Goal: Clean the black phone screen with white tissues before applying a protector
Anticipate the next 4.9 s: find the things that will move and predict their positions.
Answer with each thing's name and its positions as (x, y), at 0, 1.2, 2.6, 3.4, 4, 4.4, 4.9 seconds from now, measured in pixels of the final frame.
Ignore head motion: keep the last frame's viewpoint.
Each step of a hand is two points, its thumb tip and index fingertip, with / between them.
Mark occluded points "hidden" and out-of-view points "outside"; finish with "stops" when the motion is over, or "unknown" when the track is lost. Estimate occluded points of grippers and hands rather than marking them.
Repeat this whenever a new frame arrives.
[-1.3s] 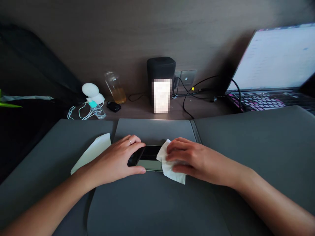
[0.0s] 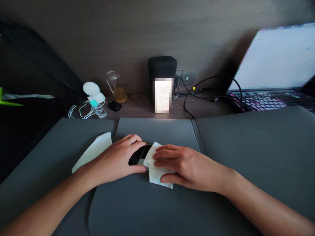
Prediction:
white tissue: (157, 167) (159, 167) (166, 166) (167, 163) (171, 162) (166, 167) (170, 160)
right hand: (162, 181)/(155, 170) (168, 168)/(165, 172) (172, 168)/(167, 172) (172, 163)/(169, 168) stops

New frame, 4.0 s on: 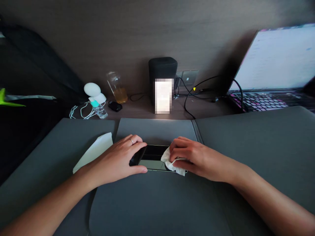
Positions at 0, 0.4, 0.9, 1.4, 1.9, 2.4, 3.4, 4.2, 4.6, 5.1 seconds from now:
white tissue: (171, 163) (166, 167) (170, 161) (163, 169) (169, 160) (169, 159) (164, 163) (164, 159) (165, 167) (158, 162)
right hand: (172, 165)/(171, 170) (171, 165)/(169, 171) (172, 165)/(171, 170) (170, 166)/(167, 172) (171, 161)/(169, 165) (171, 161)/(168, 162) (169, 162)/(164, 165) (166, 162)/(163, 165) (167, 167)/(163, 167) (166, 162)/(157, 161)

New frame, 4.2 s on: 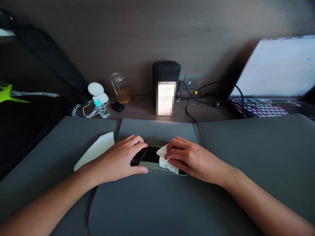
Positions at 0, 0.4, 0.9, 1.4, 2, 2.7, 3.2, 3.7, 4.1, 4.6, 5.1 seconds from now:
white tissue: (166, 161) (166, 169) (160, 163) (160, 170) (152, 164) (146, 161) (161, 165) (165, 169) (167, 168) (176, 170) (169, 171)
right hand: (168, 163)/(164, 166) (168, 168)/(164, 168) (168, 163)/(158, 162) (165, 163)/(166, 168) (160, 172)/(152, 165) (155, 204)/(143, 163) (164, 180)/(158, 173) (168, 177)/(164, 171) (171, 162)/(167, 167) (172, 163)/(170, 169) (171, 163)/(169, 170)

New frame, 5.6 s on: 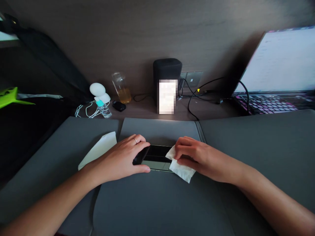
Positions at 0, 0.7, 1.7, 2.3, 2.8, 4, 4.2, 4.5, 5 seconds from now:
white tissue: (180, 166) (182, 171) (176, 168) (175, 167) (153, 163) (156, 161) (157, 163) (173, 165) (187, 150)
right hand: (176, 161)/(177, 166) (181, 166)/(179, 170) (176, 164)/(172, 167) (173, 164)/(172, 168) (161, 176)/(151, 165) (160, 191)/(148, 164) (163, 185)/(155, 171) (176, 162)/(177, 169) (191, 149)/(191, 155)

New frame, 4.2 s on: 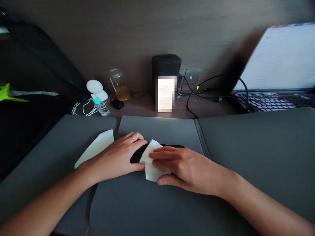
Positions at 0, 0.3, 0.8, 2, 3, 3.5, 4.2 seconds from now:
white tissue: (155, 161) (171, 163) (186, 148) (194, 147) (194, 147) (194, 147) (196, 154)
clear glass screen protector: (138, 155) (138, 155) (138, 155) (160, 157) (162, 150) (164, 130) (163, 131)
left hand: (144, 163)/(150, 145) (146, 165)/(149, 144) (146, 164)/(149, 144) (147, 164)/(150, 145) (143, 146)/(149, 147) (146, 151)/(151, 148) (147, 166)/(149, 144)
right hand: (161, 183)/(154, 169) (174, 160)/(175, 167) (190, 147)/(189, 153) (181, 168)/(175, 146) (186, 151)/(181, 150) (186, 137)/(171, 133) (194, 148)/(199, 153)

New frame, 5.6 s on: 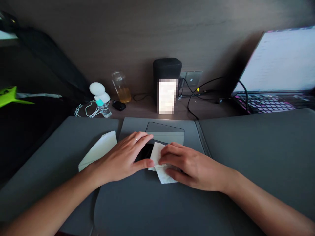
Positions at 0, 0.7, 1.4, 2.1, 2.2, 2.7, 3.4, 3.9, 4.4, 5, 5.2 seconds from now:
white tissue: (162, 163) (152, 157) (156, 162) (160, 170) (156, 160) (161, 166) (165, 159) (180, 164) (180, 167) (177, 165) (175, 168)
left hand: (154, 163)/(156, 137) (156, 197)/(163, 151) (160, 204)/(169, 154) (162, 209)/(171, 159) (162, 196)/(170, 155) (161, 181)/(169, 151) (143, 152)/(149, 149) (148, 159)/(152, 151) (150, 164)/(151, 151) (149, 165)/(147, 156) (149, 165)/(148, 154)
right hand: (167, 172)/(157, 167) (174, 152)/(165, 151) (173, 156)/(163, 152) (170, 159)/(160, 153) (170, 158)/(160, 153) (170, 161)/(162, 155) (172, 204)/(155, 156) (190, 190)/(167, 167) (176, 165)/(171, 171) (175, 163)/(172, 168) (175, 163)/(170, 167)

